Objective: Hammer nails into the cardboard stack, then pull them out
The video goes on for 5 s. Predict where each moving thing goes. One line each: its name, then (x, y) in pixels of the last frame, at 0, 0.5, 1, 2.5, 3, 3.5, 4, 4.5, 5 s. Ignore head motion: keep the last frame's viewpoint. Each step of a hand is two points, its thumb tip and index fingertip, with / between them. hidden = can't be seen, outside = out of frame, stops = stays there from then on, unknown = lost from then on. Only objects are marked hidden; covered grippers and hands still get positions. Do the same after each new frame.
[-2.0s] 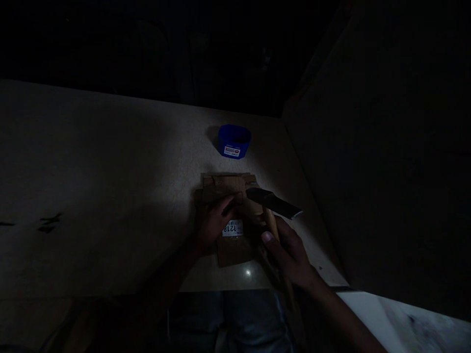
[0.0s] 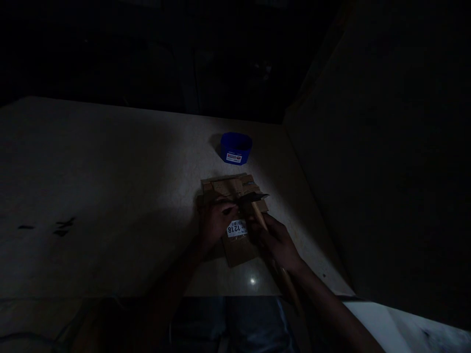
wooden-handled hammer: (267, 237) (264, 241) (263, 242) (270, 247) (269, 248) (268, 246) (268, 251) (266, 243) (265, 243)
small dark nail: (26, 227) (26, 227) (26, 227) hidden (1, 246) (93, 228) (208, 206) (236, 196) (240, 200)
left hand: (234, 207)/(238, 209) (235, 206)/(237, 206) (234, 205)/(237, 205) (55, 242)/(60, 234) (19, 233)/(19, 241) (33, 215)/(29, 220) (212, 207)/(208, 204) (233, 201)/(233, 201) (232, 203)/(236, 202)
right hand: (254, 225)/(249, 223) (256, 222)/(255, 222) (256, 223)/(254, 222) (258, 237)/(260, 228) (255, 241)/(259, 231) (255, 238)/(258, 228) (258, 232)/(258, 225) (255, 229)/(256, 224) (255, 229)/(256, 225)

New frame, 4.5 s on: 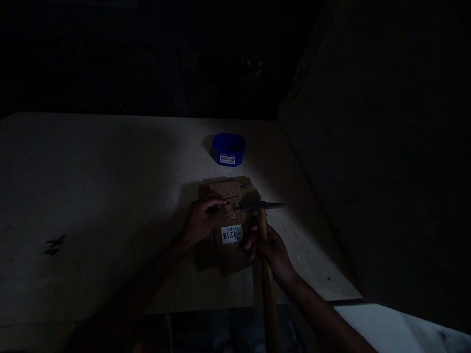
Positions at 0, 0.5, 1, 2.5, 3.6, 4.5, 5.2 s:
right hand: (253, 235)/(254, 230) (253, 235)/(254, 230) (252, 235)/(254, 230) (245, 231)/(239, 230) (249, 228)/(244, 228) (248, 228)/(246, 234) (257, 225)/(249, 221)

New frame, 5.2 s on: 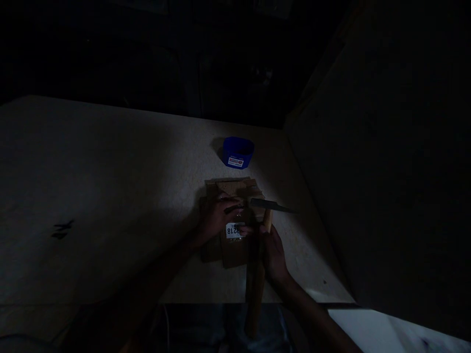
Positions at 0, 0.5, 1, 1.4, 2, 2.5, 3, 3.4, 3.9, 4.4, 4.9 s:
small dark nail: hidden hidden hidden hidden hidden (49, 233) (117, 203) (215, 202) (233, 202) (235, 205) (234, 206)
left hand: (240, 210)/(241, 205) (239, 209)/(241, 207) (238, 209)/(238, 206) (182, 216)/(184, 206) (47, 245)/(61, 235) (54, 232)/(62, 234) (109, 214)/(112, 207) (215, 207)/(213, 203) (233, 206)/(232, 205) (231, 206)/(235, 206) (231, 209)/(234, 208)
right hand: (263, 225)/(254, 221) (260, 228)/(253, 222) (262, 229)/(253, 220) (264, 233)/(255, 229) (265, 235)/(258, 236) (265, 234)/(257, 239) (266, 232)/(255, 239) (262, 231)/(253, 234) (260, 230)/(252, 232) (259, 230)/(251, 236) (258, 230)/(251, 235)

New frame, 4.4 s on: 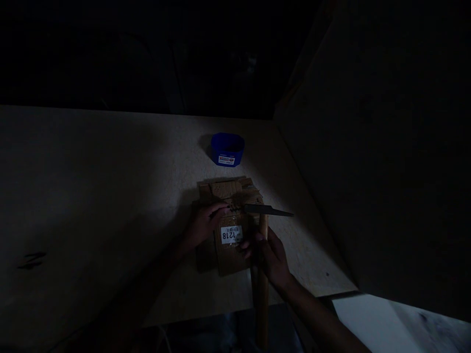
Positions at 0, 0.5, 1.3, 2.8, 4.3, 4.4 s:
wooden-handled hammer: (263, 253) (262, 254) (262, 255) hidden (259, 243) (260, 240)
left hand: (226, 209)/(231, 208) (226, 212)/(230, 211) (228, 212)/(231, 212) (227, 213)/(232, 212) (225, 212)/(227, 218) (226, 212)/(229, 214)

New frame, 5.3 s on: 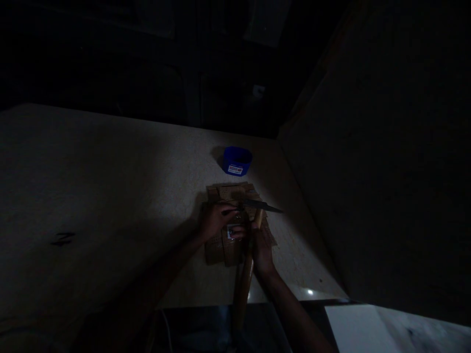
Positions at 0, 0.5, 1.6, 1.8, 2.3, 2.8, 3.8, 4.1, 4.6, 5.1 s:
wooden-handled hammer: (251, 246) (259, 248) (261, 252) (261, 253) (261, 253) (259, 253) (258, 248) (257, 249) (256, 250) (264, 247)
small dark nail: hidden hidden hidden hidden (35, 255) (198, 213) (235, 208) (235, 209) (234, 208) (233, 205)
left hand: (237, 211)/(238, 211) (231, 215)/(234, 201) (51, 256)/(61, 247) (53, 250)/(67, 246) (40, 250)/(49, 249) (196, 213)/(195, 207) (231, 210)/(235, 209) (232, 212)/(237, 211) (231, 212)/(235, 206) (230, 213)/(233, 201)
right hand: (253, 222)/(245, 223) (263, 221)/(255, 227) (254, 236)/(258, 232) (253, 236)/(257, 231) (253, 237)/(257, 231) (253, 232)/(257, 229) (251, 226)/(255, 226) (250, 226)/(255, 227) (250, 226)/(254, 227) (257, 227)/(254, 237)

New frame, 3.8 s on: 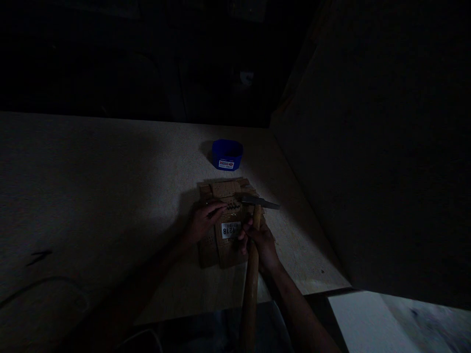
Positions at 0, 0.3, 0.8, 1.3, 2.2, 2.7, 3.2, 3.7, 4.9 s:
wooden-handled hammer: (254, 247) (253, 249) (253, 250) (260, 247) (257, 243) (254, 248) (251, 252) (261, 242) (279, 262)
right hand: (245, 224)/(250, 224) (244, 224)/(250, 224) (244, 225)/(250, 225) (251, 226)/(249, 236) (241, 224)/(239, 232) unknown

